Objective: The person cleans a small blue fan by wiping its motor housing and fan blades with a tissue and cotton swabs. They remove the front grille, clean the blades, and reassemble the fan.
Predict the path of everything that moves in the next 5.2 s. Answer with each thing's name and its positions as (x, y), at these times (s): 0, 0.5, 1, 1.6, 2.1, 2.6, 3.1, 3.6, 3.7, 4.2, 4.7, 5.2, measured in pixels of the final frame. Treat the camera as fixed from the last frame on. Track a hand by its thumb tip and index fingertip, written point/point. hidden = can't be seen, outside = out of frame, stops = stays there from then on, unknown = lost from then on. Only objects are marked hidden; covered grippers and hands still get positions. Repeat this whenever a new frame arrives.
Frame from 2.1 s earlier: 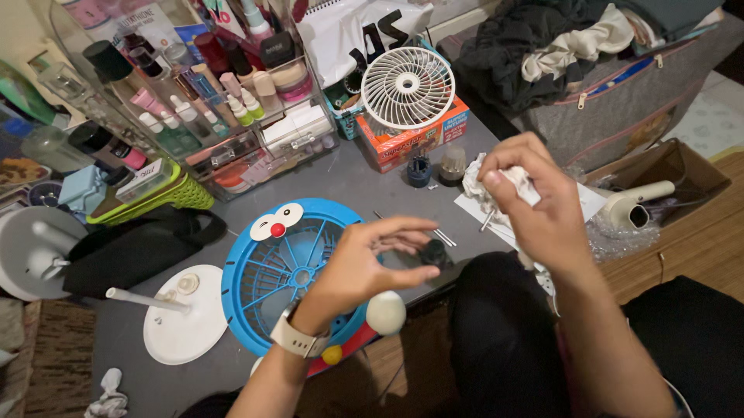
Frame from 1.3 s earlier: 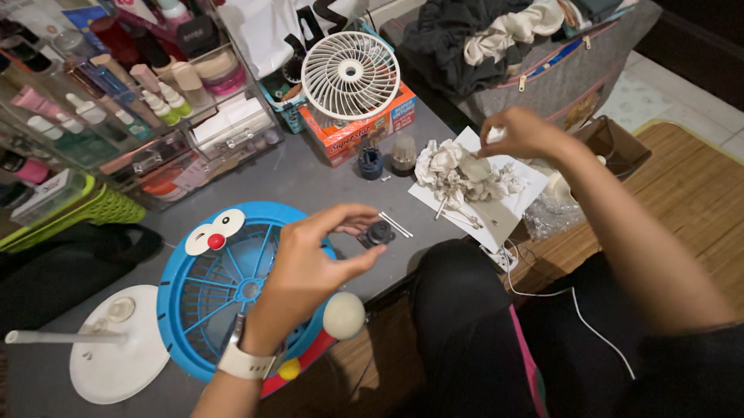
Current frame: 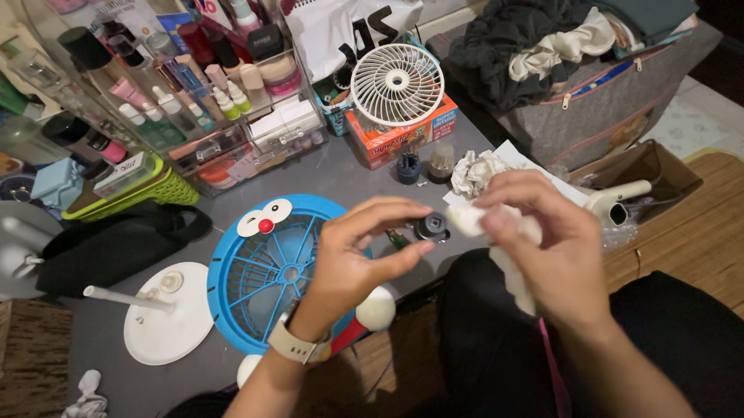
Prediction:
small black plastic motor housing: (431, 226) (439, 230) (443, 232) (443, 235) (442, 228) (447, 244) (458, 251) (456, 251) (447, 248) (451, 264) (459, 251) (468, 261)
white tissue: (502, 242) (504, 246) (490, 246) (508, 251) (488, 273) (499, 295) (498, 256) (500, 256) (494, 250) (496, 274) (507, 264) (508, 283)
left hand: (425, 253)/(426, 211) (432, 249)/(439, 215) (433, 243)/(439, 213) (433, 248)/(444, 213) (444, 244)/(437, 212) (438, 255)/(434, 225) (447, 264)/(449, 236) (442, 264)/(446, 236) (431, 257)/(434, 229) (439, 272)/(408, 239) (456, 272)/(447, 233) (456, 261)/(460, 229)
right hand: (482, 222)/(480, 205) (478, 239)/(485, 215) (465, 234)/(469, 216) (481, 223)/(479, 208) (471, 252)/(480, 232) (469, 265)/(476, 242) (472, 235)/(472, 218) (469, 236)/(468, 215) (465, 236)/(460, 215) (471, 268)/(451, 240) (478, 281)/(472, 225) (471, 275)/(488, 241)

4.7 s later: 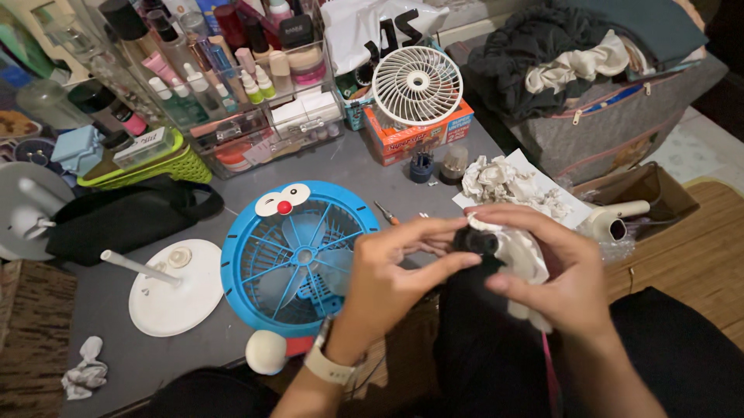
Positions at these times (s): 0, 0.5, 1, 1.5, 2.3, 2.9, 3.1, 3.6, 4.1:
small black plastic motor housing: (474, 243) (482, 253) (475, 251) (464, 246) (452, 225) (456, 235) (447, 233) (445, 230) (445, 222)
white tissue: (520, 258) (518, 278) (533, 277) (517, 270) (485, 290) (527, 248) (534, 276) (491, 275) (486, 282)
left hand: (470, 263)/(464, 225) (472, 251)/(478, 221) (466, 273)/(461, 220) (458, 262)/(458, 225) (451, 243)/(438, 212) (443, 246)/(452, 221) (431, 238)/(450, 221) (436, 237)/(450, 217) (435, 232)/(447, 212)
right hand: (490, 274)/(488, 219) (483, 268)/(501, 237) (500, 273)/(500, 232) (493, 256)/(485, 225) (472, 255)/(471, 234) (498, 222)/(505, 206) (501, 255)/(510, 230) (468, 237)/(475, 223) (463, 240)/(471, 228)

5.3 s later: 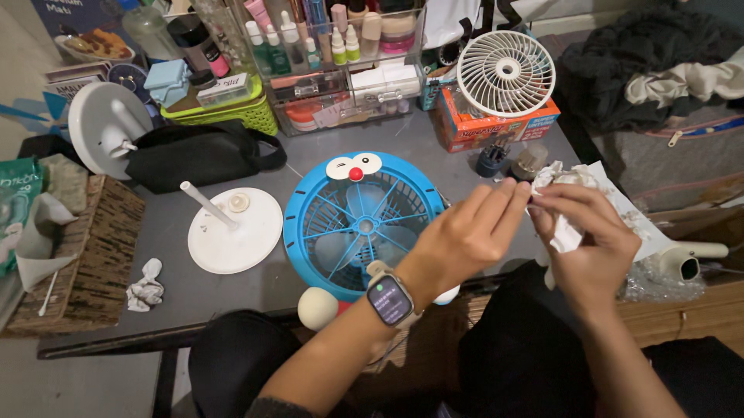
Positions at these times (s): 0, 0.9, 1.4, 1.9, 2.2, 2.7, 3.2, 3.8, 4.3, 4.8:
small black plastic motor housing: hidden (528, 188) (512, 200) (522, 217) (531, 229) (523, 207) (521, 192) (546, 227) (541, 239) (536, 232)
white tissue: (561, 221) (584, 212) (634, 230) (602, 226) (606, 219) (654, 234) (586, 243) (598, 263) (620, 273) (667, 268)
left hand: (499, 217)/(521, 178) (499, 214)/(534, 169) (501, 214)/(517, 179) (502, 226)/(516, 208) (511, 232)/(526, 225) (510, 208)/(534, 186) (515, 216)/(516, 170) (544, 248)/(556, 193) (516, 240)/(534, 217) (516, 245)/(528, 211)
right hand: (535, 207)/(540, 195) (556, 185)/(554, 175) (591, 204)/(601, 180) (559, 220)/(542, 190) (549, 218)/(541, 188) (589, 223)/(596, 200) (544, 226)/(546, 204) (552, 237)/(560, 211) (588, 246)/(573, 222) (613, 243)/(612, 219)

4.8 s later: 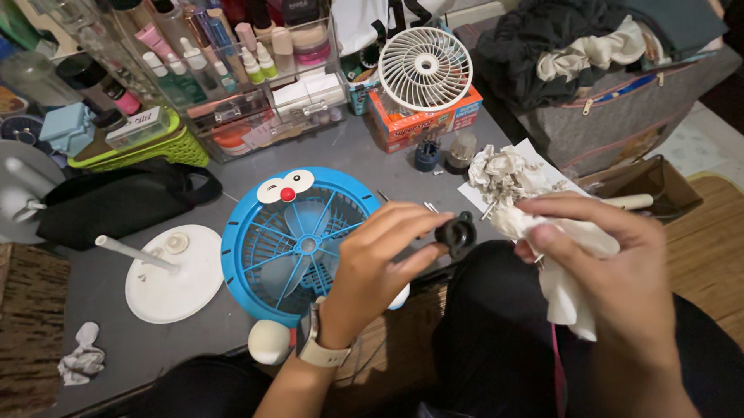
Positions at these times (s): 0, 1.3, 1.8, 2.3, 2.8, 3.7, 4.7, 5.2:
small black plastic motor housing: (457, 235) (308, 277) (368, 207) (354, 197) (360, 200) (349, 204) (336, 190) (344, 194)
white tissue: (563, 258) (391, 173) stops
white cotton swab: (452, 223) (452, 223) (418, 204) (366, 151) (322, 166) (324, 179) (412, 130) (380, 159)
left hand: (442, 250)/(445, 216) (310, 292)/(299, 261) (357, 214)/(372, 189) (342, 209)/(352, 189) (346, 209)/(356, 189) (337, 211)/(341, 189) (324, 201)/(331, 172) (336, 204)/(338, 176)
right hand: (529, 232)/(526, 208) (402, 163)/(407, 154) (445, 207)/(445, 200) (445, 179)/(442, 158) (410, 206)/(370, 179) (385, 225)/(362, 200) (462, 168)/(447, 170) (441, 186)/(436, 168)

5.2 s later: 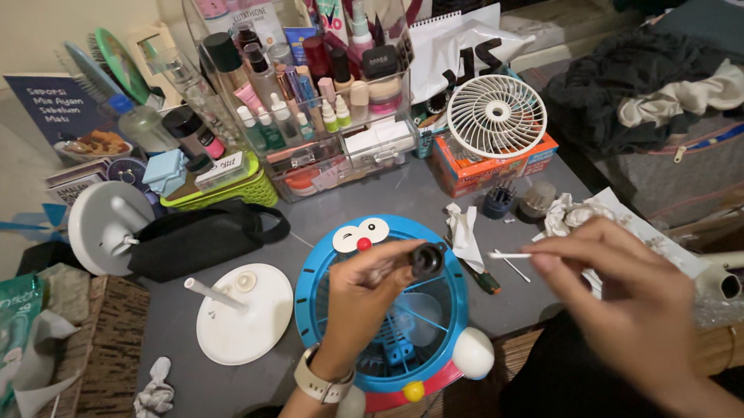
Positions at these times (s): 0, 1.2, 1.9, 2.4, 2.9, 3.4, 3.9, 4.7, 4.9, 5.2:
small black plastic motor housing: (425, 260) (431, 265) (423, 267) (427, 279) (432, 278) (431, 261) (399, 253) stops
white cotton swab: (510, 255) (444, 263) (450, 268) (436, 279) (453, 288) (483, 266) (654, 227) (633, 276) (635, 273) (639, 267)
left hand: (416, 270)/(420, 242) (406, 287)/(422, 259) (410, 280)/(413, 251) (410, 288)/(418, 271) (418, 290)/(421, 262) (416, 275)/(414, 250) (391, 263)/(389, 238) (396, 265)/(391, 246) stops
right hand: (541, 263)/(535, 244) (460, 264)/(443, 269) (500, 281)/(481, 261) (486, 280)/(458, 282) (512, 301)/(474, 273) (498, 273)/(474, 283) (649, 228)/(650, 226) (633, 279)/(639, 276) (622, 282)/(623, 277) (633, 280)/(628, 269)

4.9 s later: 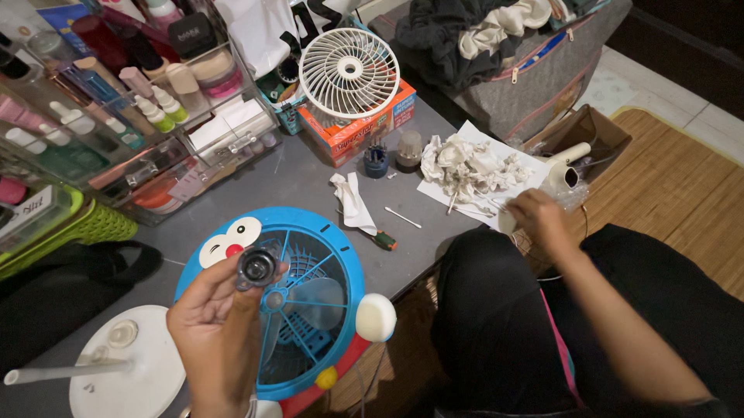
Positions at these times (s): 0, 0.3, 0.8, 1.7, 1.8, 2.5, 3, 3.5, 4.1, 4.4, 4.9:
small black plastic motor housing: (257, 267) (256, 269) (277, 262) (307, 292) (306, 294) (294, 278) (293, 284) (326, 296) (318, 295) (317, 288) (314, 295)
white cotton swab: (510, 198) (510, 193) (510, 184) (304, 310) (291, 317) (311, 293) (321, 281) (322, 299) (298, 304) (306, 293) (322, 299)
left hand: (255, 278)/(251, 257) (256, 277)/(252, 257) (275, 277)/(276, 249) (296, 302)/(296, 268) (292, 305)/(292, 270) (287, 297)/(279, 272) (280, 299)/(277, 280) (300, 309)/(315, 288) (292, 303)/(319, 293) (291, 298)/(316, 286) (297, 308)/(303, 277)
right hand: (505, 207)/(505, 203) (512, 203)/(507, 195) (515, 188)/(510, 188) (367, 328)/(325, 299) (373, 354)/(317, 315) (332, 320)/(302, 291) (346, 293)/(328, 276) (419, 291)/(370, 296) (369, 296)/(319, 305) (392, 301)/(337, 291) (381, 319)/(339, 299)

